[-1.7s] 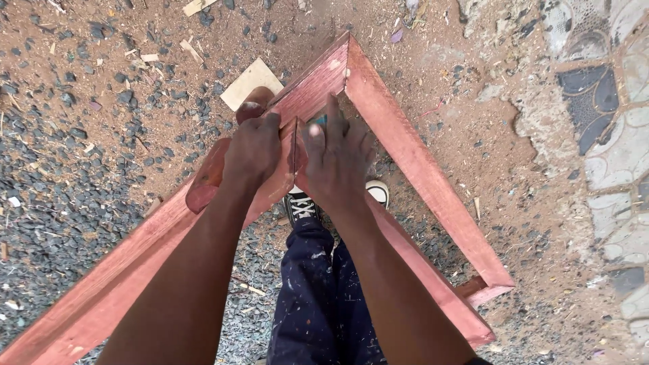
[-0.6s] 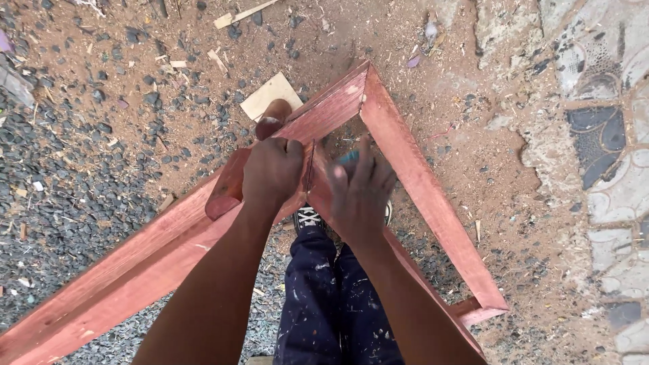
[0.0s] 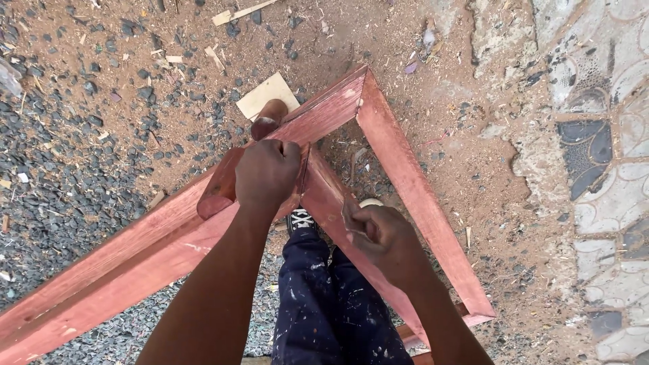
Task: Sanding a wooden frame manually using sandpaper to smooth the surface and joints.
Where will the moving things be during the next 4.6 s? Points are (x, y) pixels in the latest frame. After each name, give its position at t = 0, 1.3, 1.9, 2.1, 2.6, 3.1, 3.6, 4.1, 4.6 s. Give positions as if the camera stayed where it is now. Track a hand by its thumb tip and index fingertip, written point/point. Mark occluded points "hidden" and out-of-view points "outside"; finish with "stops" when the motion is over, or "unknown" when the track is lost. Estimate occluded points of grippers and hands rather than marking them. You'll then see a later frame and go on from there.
folded grey and teal sandpaper: (354, 217) (345, 183) (352, 188) (354, 193) (361, 208) (343, 184) (331, 164) (351, 189) (361, 200)
right hand: (351, 236)/(352, 218) (337, 183)/(347, 163) (334, 188)/(349, 171) (342, 193)/(355, 173) (347, 207)/(364, 185) (336, 178)/(336, 164) (326, 159)/(323, 148) (343, 183)/(342, 167) (355, 190)/(353, 185)

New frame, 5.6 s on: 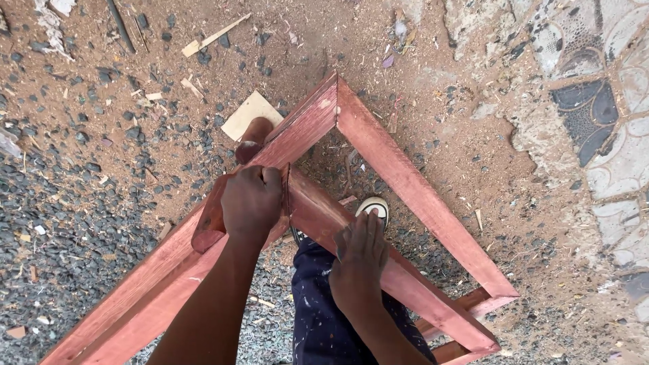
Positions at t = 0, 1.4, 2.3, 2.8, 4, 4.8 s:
folded grey and teal sandpaper: hidden (318, 217) (321, 229) (319, 212) (337, 191) (311, 147)
right hand: (342, 259)/(364, 214) (327, 244)/(326, 198) (314, 256)/(329, 203) (320, 240)/(342, 210) (329, 188)/(331, 178) (332, 184)/(344, 184)

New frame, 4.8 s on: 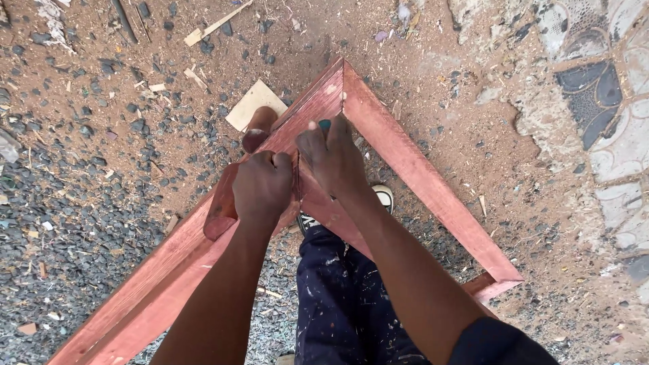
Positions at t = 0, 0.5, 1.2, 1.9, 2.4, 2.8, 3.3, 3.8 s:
folded grey and teal sandpaper: (318, 134) (321, 140) (372, 200) (320, 134) (327, 162) (318, 149) (324, 146) (311, 143)
right hand: (341, 170)/(351, 170) (318, 142)/(332, 133) (371, 188)/(383, 185) (313, 127)/(328, 126) (327, 150)/(328, 157) (312, 140)/(327, 139) (320, 137)/(339, 129) (310, 133)/(325, 126)

